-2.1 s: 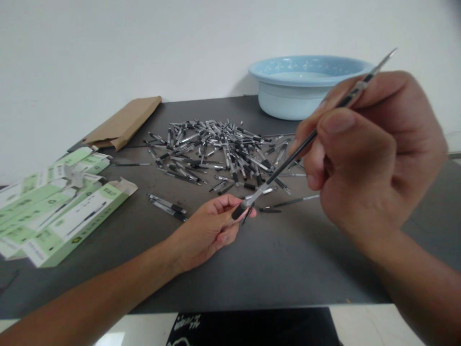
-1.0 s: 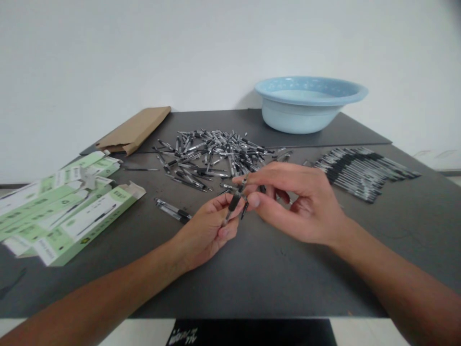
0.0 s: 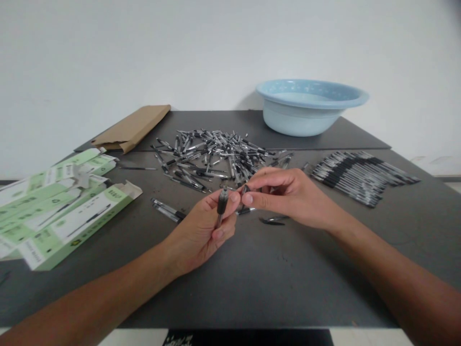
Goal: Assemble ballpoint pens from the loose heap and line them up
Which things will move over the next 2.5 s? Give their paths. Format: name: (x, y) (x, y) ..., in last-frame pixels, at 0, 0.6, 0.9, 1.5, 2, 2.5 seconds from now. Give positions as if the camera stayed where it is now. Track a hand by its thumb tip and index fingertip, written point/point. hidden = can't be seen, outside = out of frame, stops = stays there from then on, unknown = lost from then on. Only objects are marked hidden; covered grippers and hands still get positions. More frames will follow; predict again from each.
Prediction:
clear pen barrel with black grip: (222, 204) (230, 211) (240, 218) (243, 212) (217, 192) (231, 214)
clear pen cap with black clip: (243, 191) (270, 166) (269, 171) (268, 174) (253, 187) (257, 219)
left hand: (248, 195)/(237, 209) (225, 185)/(239, 221) (224, 196)/(239, 236) (239, 211)/(238, 249) (218, 196)/(232, 222) (256, 224)/(255, 241)
right hand: (241, 207)/(242, 202) (263, 166)/(260, 151) (263, 175)/(261, 155) (261, 178)/(260, 160) (246, 204)/(246, 186) (256, 234)/(245, 218)

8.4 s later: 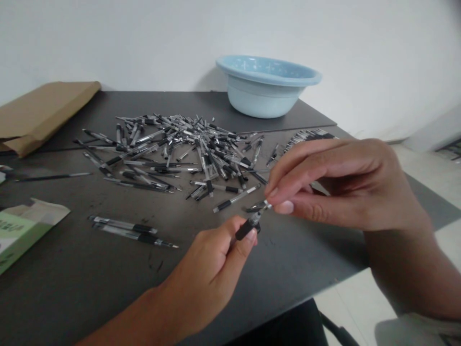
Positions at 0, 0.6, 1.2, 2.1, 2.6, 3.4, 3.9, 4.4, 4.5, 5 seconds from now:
clear pen barrel with black grip: (245, 229) (247, 229) (249, 231) (233, 218) (232, 216) (230, 216) (231, 219) (192, 201) stops
clear pen cap with black clip: hidden hidden hidden hidden hidden hidden hidden (230, 198) (231, 197) (242, 186)
silver cone pen tip: (265, 206) (270, 208) (269, 214) (242, 199) (238, 197) (235, 199) (238, 200) (188, 175) stops
left hand: (254, 229)/(254, 251) (253, 232)/(255, 253) (254, 233)/(256, 251) (246, 218)/(250, 235) (246, 218)/(241, 241) (247, 217)/(245, 243) (248, 220)/(242, 247) (230, 200)/(229, 215) (234, 201)/(229, 219) (240, 204)/(238, 221)
right hand: (278, 220)/(273, 212) (278, 214)/(262, 192) (278, 230)/(254, 199) (235, 230)/(220, 200) (230, 212)/(216, 202) (232, 234)/(206, 207) (232, 220)/(225, 204) (233, 225)/(216, 195) (234, 224)/(216, 186) (245, 177)/(240, 177)

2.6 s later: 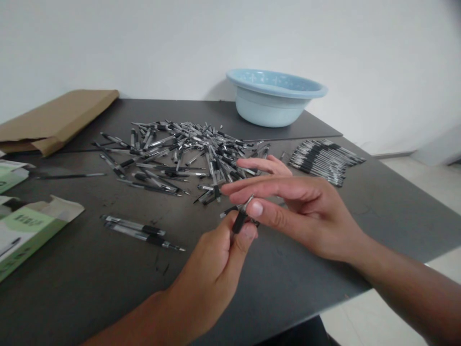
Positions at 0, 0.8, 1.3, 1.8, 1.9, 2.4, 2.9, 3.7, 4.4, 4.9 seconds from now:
clear pen barrel with black grip: (240, 221) (238, 221) (239, 224) (203, 204) (201, 202) (202, 204) (241, 227) (246, 227) (242, 216) (241, 216)
clear pen cap with black clip: hidden hidden hidden (240, 203) (242, 202) (254, 191) (270, 184) (265, 193) (253, 192) (250, 192)
silver cone pen tip: (248, 202) (245, 204) (248, 205) (200, 178) (198, 176) (199, 177) (249, 208) (254, 209) hidden hidden
left hand: (255, 223)/(249, 247) (256, 223)/(253, 249) (258, 225)/(249, 254) (240, 205)/(237, 220) (244, 205)/(238, 224) (251, 208)/(247, 226) (246, 233)/(230, 265) (247, 235)/(232, 268) (237, 229)/(233, 258) (236, 229)/(236, 256)
right hand: (242, 216)/(229, 205) (243, 238)/(220, 210) (245, 224)/(238, 208) (244, 229)/(227, 199) (244, 228)/(228, 190) (257, 183)/(251, 182) (273, 170)/(259, 164) (263, 189)/(255, 183) (255, 190)/(246, 191) (254, 192)/(241, 188)

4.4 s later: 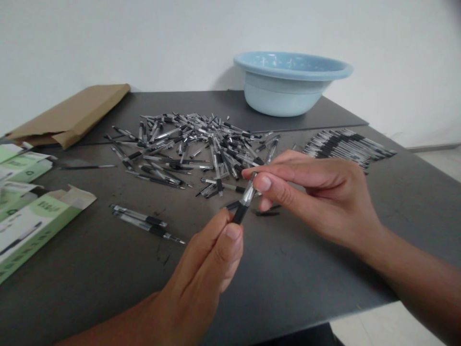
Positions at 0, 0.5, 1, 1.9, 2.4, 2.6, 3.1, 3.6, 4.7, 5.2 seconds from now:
clear pen barrel with black grip: (240, 213) (239, 214) (267, 195) hidden hidden hidden hidden hidden hidden hidden
clear pen cap with black clip: (251, 187) (248, 187) (281, 138) hidden hidden hidden hidden hidden hidden hidden
clear pen cap with black clip: hidden hidden hidden (290, 154) (290, 154) (290, 154) (290, 154) (290, 154) (291, 156) (280, 159)
left hand: (235, 227)/(231, 255) (234, 226)/(235, 253) (231, 218)/(255, 231) (250, 234)/(264, 256) (254, 242)/(263, 261) (255, 245)/(265, 263) (262, 249)/(266, 259) (280, 267)/(268, 262) (274, 258)/(259, 262) (219, 188)/(224, 188)
right hand: (253, 186)/(242, 186) (252, 187)/(238, 182) (269, 180)/(254, 180) (320, 174)/(320, 171) (317, 174)/(319, 170) (316, 174)/(319, 171) (326, 176)/(323, 171) (325, 174)/(327, 173) (298, 143)/(309, 148) (266, 163)/(269, 167)

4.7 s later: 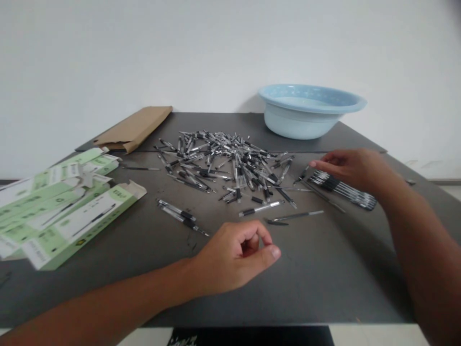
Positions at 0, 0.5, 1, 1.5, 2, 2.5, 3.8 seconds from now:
clear pen cap with black clip: (303, 175) (293, 176) (282, 177) (283, 178) (283, 178) (278, 181) hidden
clear pen barrel with black grip: hidden hidden hidden hidden hidden (215, 168) (180, 138)
left hand: (281, 253)/(268, 257) (241, 194)/(244, 195) (223, 190)/(244, 188) (229, 189)/(234, 185) (225, 176)/(226, 169) (218, 170)/(210, 168) (181, 147)/(176, 145)
right hand: (310, 164)/(321, 169) (280, 179)/(282, 182) (288, 169)/(289, 174) (290, 168)/(289, 171) (290, 168)/(290, 172) (283, 173)/(283, 176) (224, 173)/(225, 167)

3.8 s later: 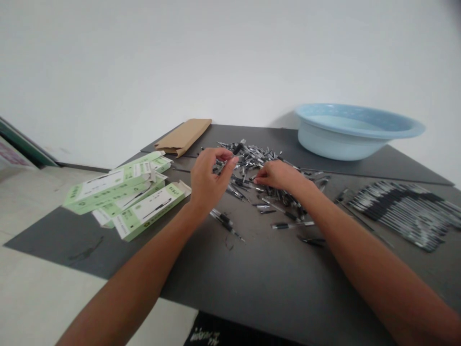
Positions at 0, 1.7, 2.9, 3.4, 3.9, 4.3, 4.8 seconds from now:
clear pen barrel with black grip: (235, 151) (277, 189) (295, 206) (295, 206) (323, 239) (336, 261) hidden
thin black ink refill: hidden (334, 181) (362, 196) (331, 202) (349, 244) hidden hidden
left hand: (234, 158)/(230, 157) (271, 194)/(272, 192) (284, 211)/(292, 207) (284, 212)/(293, 208) (306, 243)/(309, 236) (316, 263)/(319, 260) (308, 245)/(306, 253)
right hand: (258, 183)/(258, 177) (348, 191)/(318, 177) (435, 172)/(409, 192) (353, 207)/(335, 183) (327, 193)/(317, 193) (281, 194)/(280, 190) (260, 181)/(259, 183)

